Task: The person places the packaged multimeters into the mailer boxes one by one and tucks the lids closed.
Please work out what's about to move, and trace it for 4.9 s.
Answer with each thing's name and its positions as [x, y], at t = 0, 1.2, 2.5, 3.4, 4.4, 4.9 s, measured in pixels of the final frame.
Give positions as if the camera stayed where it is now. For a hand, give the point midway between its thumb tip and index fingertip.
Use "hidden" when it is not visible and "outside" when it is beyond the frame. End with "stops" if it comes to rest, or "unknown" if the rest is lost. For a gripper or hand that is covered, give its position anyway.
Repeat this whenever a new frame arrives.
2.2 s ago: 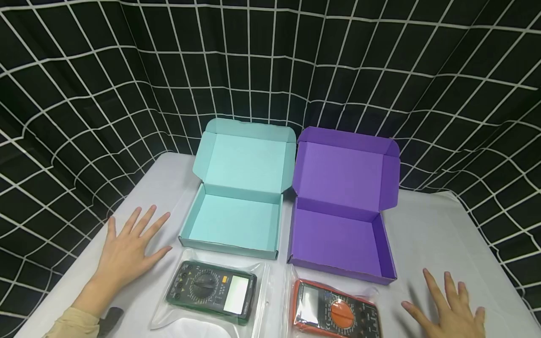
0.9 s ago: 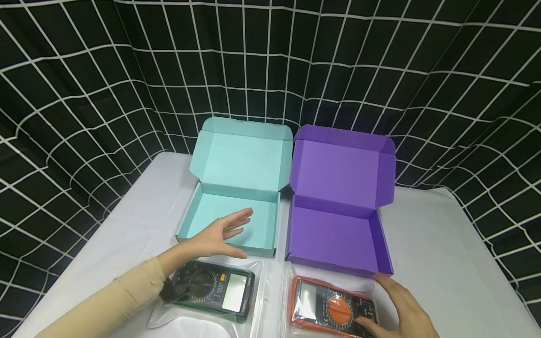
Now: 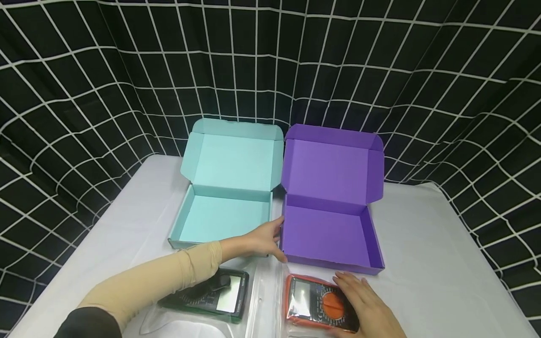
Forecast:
red multimeter in a plastic bag: [326, 305] [326, 305] [328, 310] [333, 294] [333, 269] [335, 255]
right hand: [333, 304] [318, 306] [318, 310] [329, 294] [332, 268] [333, 254]

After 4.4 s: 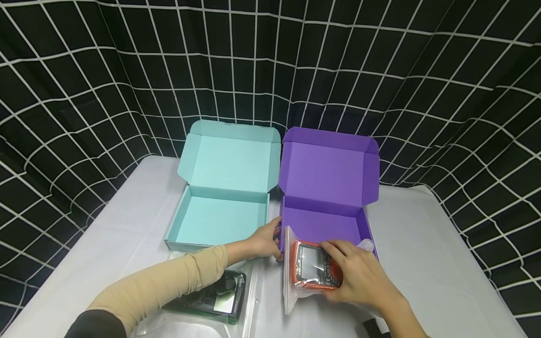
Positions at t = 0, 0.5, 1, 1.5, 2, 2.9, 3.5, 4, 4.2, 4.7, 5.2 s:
red multimeter in a plastic bag: [330, 269] [334, 256] [336, 243] [336, 224] [330, 221] [326, 229] [325, 231] [329, 235] stops
left hand: [287, 238] [287, 238] [288, 238] [288, 238] [287, 237] [288, 238] [290, 227] [284, 189] [286, 185] [289, 179] [287, 184]
right hand: [329, 268] [329, 254] [329, 239] [328, 222] [324, 220] [319, 229] [318, 229] [394, 179] [396, 187] [389, 188] [392, 197]

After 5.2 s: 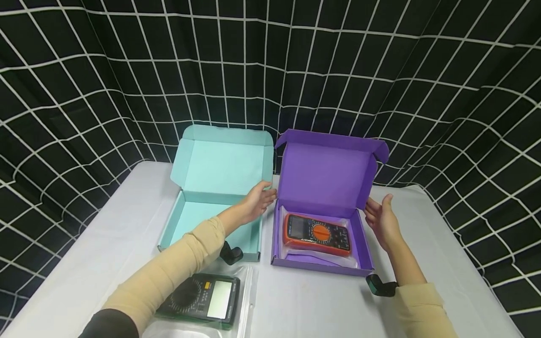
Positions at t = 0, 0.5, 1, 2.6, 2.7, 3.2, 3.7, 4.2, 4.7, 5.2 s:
purple mailer box: [322, 210] [324, 216] [324, 220] [322, 229] [323, 230] [323, 234] stops
right hand: [384, 197] [386, 212] [384, 218] unknown

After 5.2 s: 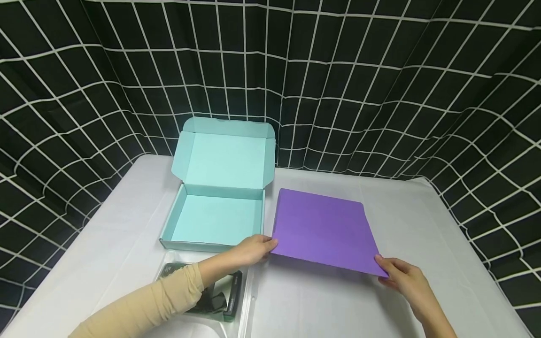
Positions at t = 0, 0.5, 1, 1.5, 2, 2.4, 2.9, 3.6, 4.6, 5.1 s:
left hand: [281, 242] [279, 248] [282, 256] [281, 256] [279, 255] [279, 259] [281, 258] [282, 252] stops
right hand: [383, 261] [380, 267] [377, 271] [376, 273] [374, 274] [375, 272] [379, 268] [377, 261] stops

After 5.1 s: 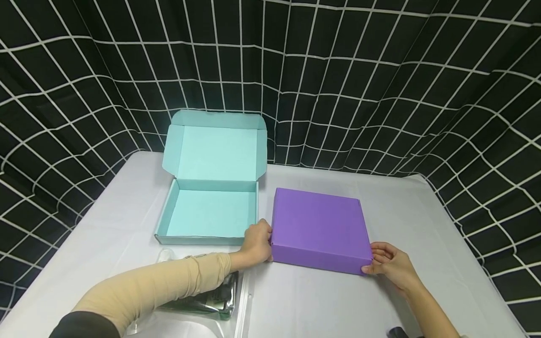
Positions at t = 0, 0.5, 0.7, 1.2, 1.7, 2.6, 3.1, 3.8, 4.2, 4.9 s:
left hand: [277, 247] [276, 245] [276, 246] [278, 250] [255, 273] [214, 293] [212, 291] stops
right hand: [372, 260] [371, 259] [371, 259] [372, 257] [366, 243] [285, 230] [258, 223] [251, 221] [251, 225] unknown

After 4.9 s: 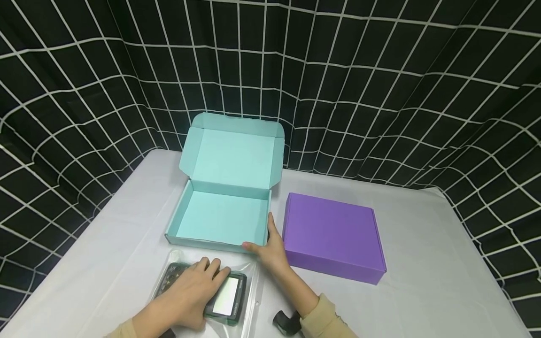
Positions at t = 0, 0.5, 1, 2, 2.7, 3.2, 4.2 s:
green multimeter in a plastic bag: [203, 291] [200, 301] [191, 295] [212, 220] [220, 190] [225, 198] [221, 209]
left hand: [220, 295] [227, 314] [207, 297] [219, 218] [227, 191] [237, 198] [232, 210]

